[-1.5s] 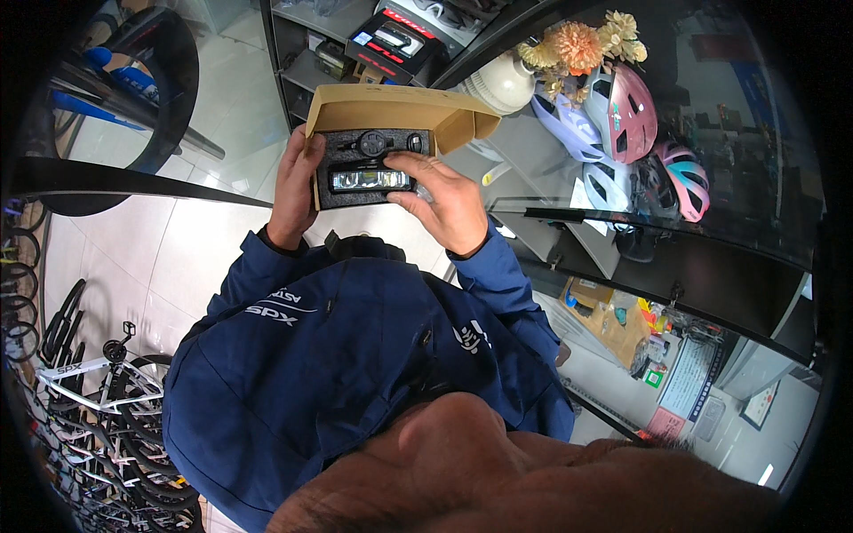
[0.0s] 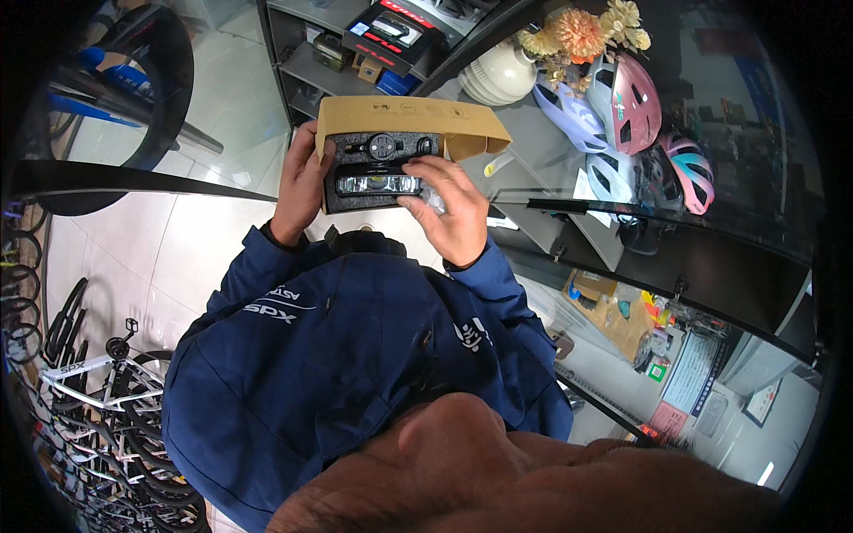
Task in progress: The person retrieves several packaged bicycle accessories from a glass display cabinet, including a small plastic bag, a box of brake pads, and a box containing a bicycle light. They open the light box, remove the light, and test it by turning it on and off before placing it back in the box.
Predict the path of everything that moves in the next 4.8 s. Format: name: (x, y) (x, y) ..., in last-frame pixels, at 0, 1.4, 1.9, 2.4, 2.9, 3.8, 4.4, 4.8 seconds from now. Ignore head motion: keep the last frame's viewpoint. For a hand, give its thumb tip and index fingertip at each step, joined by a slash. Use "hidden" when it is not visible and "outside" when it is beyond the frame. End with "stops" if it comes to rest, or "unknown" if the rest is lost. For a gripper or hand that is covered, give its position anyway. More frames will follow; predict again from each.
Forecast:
black light mounting bracket: (378, 147) (375, 143) (383, 149) (375, 142) (404, 135) (375, 141) stops
small clear plastic bag: (433, 199) (433, 202) (417, 175) (402, 152) (434, 179) (406, 155) (416, 163) (424, 170)
left hand: (329, 143)/(336, 128) (331, 147)/(337, 122) (343, 155)/(347, 132) (334, 152)/(332, 132) (331, 142)/(337, 129) stops
right hand: (405, 201)/(412, 168) (411, 203)/(414, 166) (387, 172)/(408, 145) (380, 156)/(398, 136) (434, 129)/(405, 135) (381, 152)/(396, 128) (387, 149)/(391, 134) (399, 183)/(405, 156)

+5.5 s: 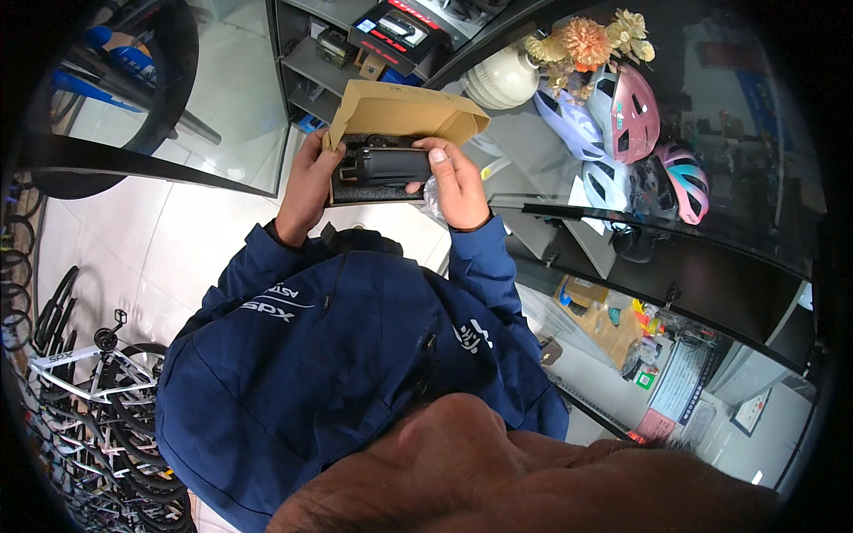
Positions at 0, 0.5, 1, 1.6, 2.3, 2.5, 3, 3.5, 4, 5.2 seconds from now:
brown cardboard box with foam insert: (391, 137) (392, 136) (388, 135) (377, 127) (376, 125) (368, 115) (379, 115) (380, 117) (368, 115) (377, 117)
black bicycle light: (393, 165) (419, 161) (433, 168) (371, 153) (353, 158) (341, 172) (352, 176) (362, 170) (363, 160) (376, 147)
black light mounting bracket: (375, 141) (376, 145) (374, 143) (364, 130) (366, 132) (359, 123) (368, 122) (367, 122) (354, 121) (362, 120)
small clear plastic bag: (433, 197) (443, 198) (444, 205) (422, 170) (401, 183) (399, 204) (407, 202) (414, 200) (408, 199) (410, 193)
left hand: (340, 144)/(345, 133) (342, 144)/(346, 134) (338, 142)/(344, 132) (324, 138)/(330, 128) (321, 139)/(336, 124) (315, 135)/(327, 124) (325, 132)/(334, 114) (323, 133)/(330, 113) (314, 134)/(319, 124) (324, 136)/(327, 120)
right hand: (435, 149)/(415, 146) (459, 146)/(425, 147) (464, 146)/(426, 143) (393, 166)/(405, 141) (366, 186)/(381, 148) (379, 196)/(370, 177) (383, 205)/(375, 195) (387, 198)/(400, 166) (394, 170)/(393, 146) (385, 169)/(395, 142)

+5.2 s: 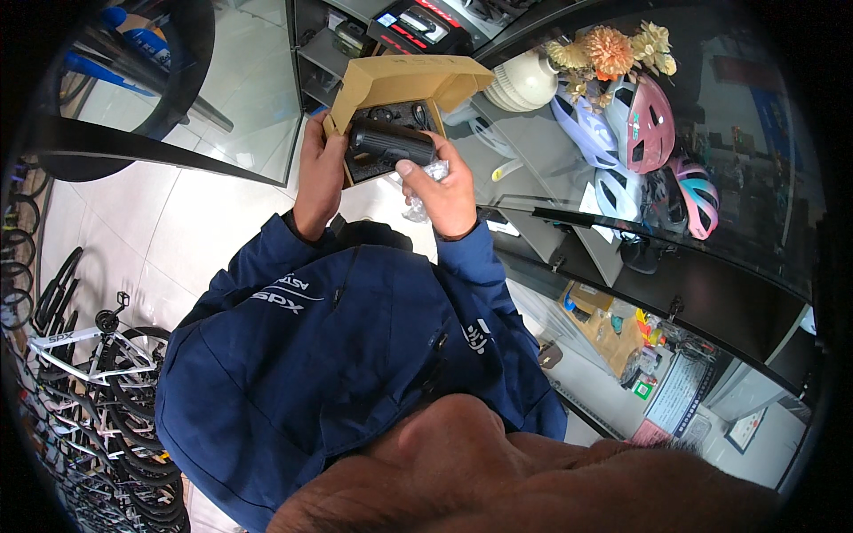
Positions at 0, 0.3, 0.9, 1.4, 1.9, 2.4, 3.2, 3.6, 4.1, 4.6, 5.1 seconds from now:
brown cardboard box with foam insert: (393, 112) (398, 112) (397, 112) (394, 112) (390, 110) (391, 113) (419, 178) (386, 198) (368, 277) (417, 358) (485, 411)
black bicycle light: (392, 143) (396, 142) (450, 148) (446, 154) (449, 153) (502, 164) (504, 214) (462, 222) (436, 310) (413, 381) (470, 450)
black light mounting bracket: (378, 115) (383, 114) (381, 115) (377, 115) (374, 113) (373, 111) (407, 179) hidden hidden hidden (482, 408)
small clear plastic bag: (424, 191) (427, 190) (454, 203) (451, 203) (453, 200) (473, 203) (487, 243) (462, 250) (411, 325) (416, 393) (449, 454)
left hand: (339, 129)/(343, 113) (343, 131)/(345, 111) (344, 121)/(345, 110) (343, 121)/(343, 112) (339, 120)/(341, 109) (328, 119)/(335, 102) (368, 178)/(375, 161) (341, 208)/(337, 181) (320, 261)/(315, 238) (376, 324)/(394, 310) (483, 393)/(487, 391)
right hand: (400, 165)/(411, 139) (417, 152)/(414, 142) (478, 152)/(435, 141) (476, 154)/(432, 132) (479, 155)/(436, 128) (520, 178)/(496, 132) (525, 208)/(507, 184) (490, 222)/(475, 196) (436, 308)/(433, 271) (444, 388)/(449, 353) (474, 460)/(483, 449)

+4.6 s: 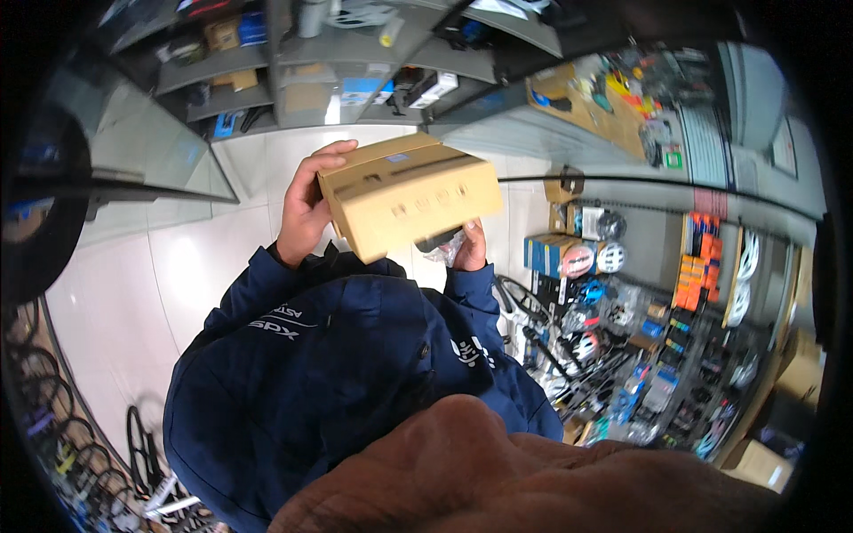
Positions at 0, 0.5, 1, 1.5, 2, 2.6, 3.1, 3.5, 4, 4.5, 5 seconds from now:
brown cardboard box with foam insert: (407, 196) (532, 231) (579, 221) (574, 177) (578, 143) (588, 116) (584, 121) (582, 120) (588, 123) (616, 123) (632, 129)
black bicycle light: (437, 240) (552, 287) (599, 259) (615, 187) (616, 167) (610, 133) (607, 126) (611, 127) (620, 127) stops
black light mounting bracket: hidden (530, 231) (578, 220) (577, 179) (585, 149) (591, 115) (590, 121) (587, 120) (592, 123) hidden hidden
small clear plastic bag: (450, 251) (537, 305) (578, 273) (600, 207) (612, 188) (612, 148) (612, 131) (613, 126) (603, 118) hidden hidden
left hand: (345, 195)/(344, 162) (518, 212)/(522, 210) (576, 200)/(576, 202) (571, 173)/(567, 169) (581, 148)/(579, 146) (586, 119)/(583, 110) (587, 125)/(583, 118) (584, 123)/(579, 120) (589, 130)/(584, 125) (615, 129)/(615, 123) (627, 134)/(631, 131)
right hand: (471, 224)/(453, 192) (565, 297)/(565, 280) (599, 274)/(601, 264) (617, 200)/(613, 191) (619, 174)/(614, 169) (612, 136)/(608, 130) (609, 127)/(605, 118) (611, 131)/(607, 120) (602, 121)/(597, 114) (624, 117)/(624, 109) (640, 118)/(635, 110)

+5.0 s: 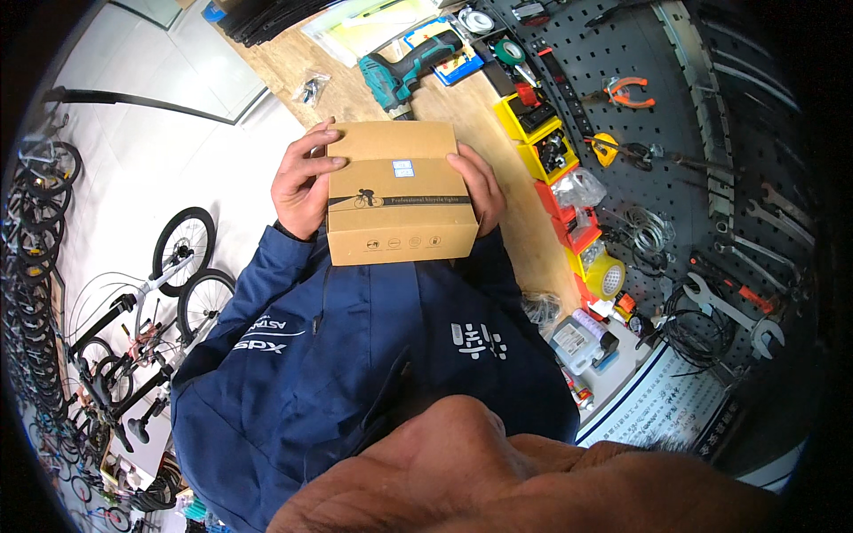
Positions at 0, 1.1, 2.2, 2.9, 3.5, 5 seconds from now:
brown cardboard box with foam insert: (399, 192) (406, 189) (423, 31) (485, 16) (476, 139) (476, 139)
black bicycle light: (430, 208) (430, 208) (430, 208) (430, 208) (430, 208) (443, 177)
small clear plastic bag: hidden hidden (512, 116) (515, 121) (505, 192) (537, 218)
left hand: (336, 168)/(343, 162) (338, 165)/(347, 161) (338, 31)/(369, 30) (308, 23)/(339, 10) (380, 192)/(378, 170) (406, 190)/(420, 189)
right hand: (451, 183)/(455, 153) (452, 189)/(467, 158) (507, 93)/(476, 31) (514, 97)/(515, 34) (480, 182)/(527, 166) (459, 191)/(461, 170)

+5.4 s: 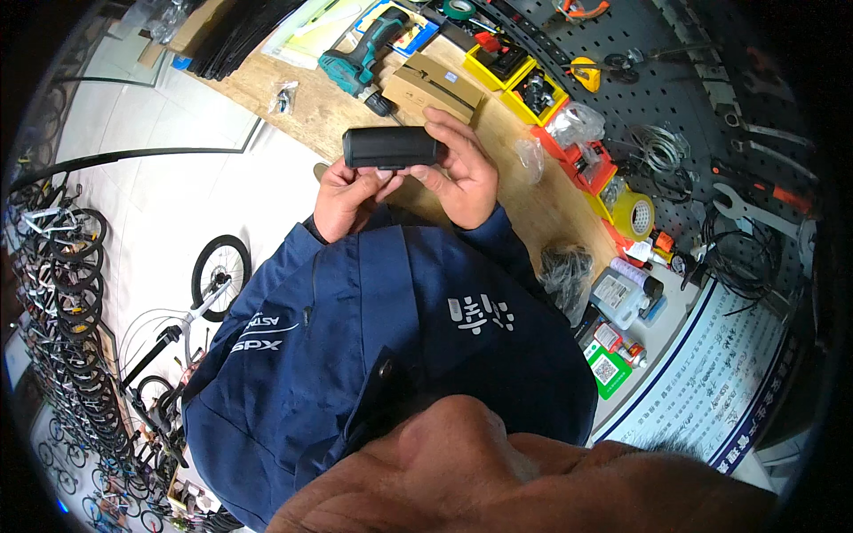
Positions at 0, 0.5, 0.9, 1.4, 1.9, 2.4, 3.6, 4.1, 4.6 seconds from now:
black bicycle light: (391, 148) (388, 176) (393, 169) (397, 155) (405, 158) (399, 157) (382, 161) (290, 195) (255, 247)
left hand: (378, 172)/(385, 153) (377, 175)/(380, 151) (380, 179)/(382, 148) (385, 182)/(383, 149) (390, 184)/(386, 149) (389, 187)/(377, 169) (352, 172)/(344, 164) (281, 219)/(285, 223) (258, 266)/(266, 270)
right hand: (415, 169)/(428, 125) (413, 189)/(422, 136) (416, 182)/(422, 132) (428, 158)/(408, 136) (425, 159)/(404, 138) (427, 159)/(409, 136) (402, 164)/(403, 155) (298, 178)/(301, 172) (249, 230)/(257, 221)

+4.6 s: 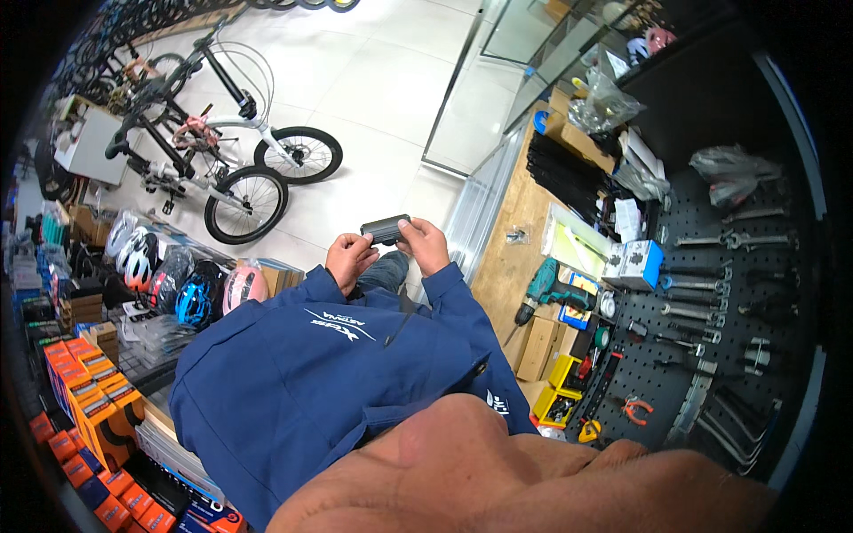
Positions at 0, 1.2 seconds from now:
black bicycle light: (386, 229) (406, 231)
left hand: (368, 236)/(363, 243) (383, 235)/(379, 227)
right hand: (403, 222)/(404, 222) (423, 239)/(429, 227)

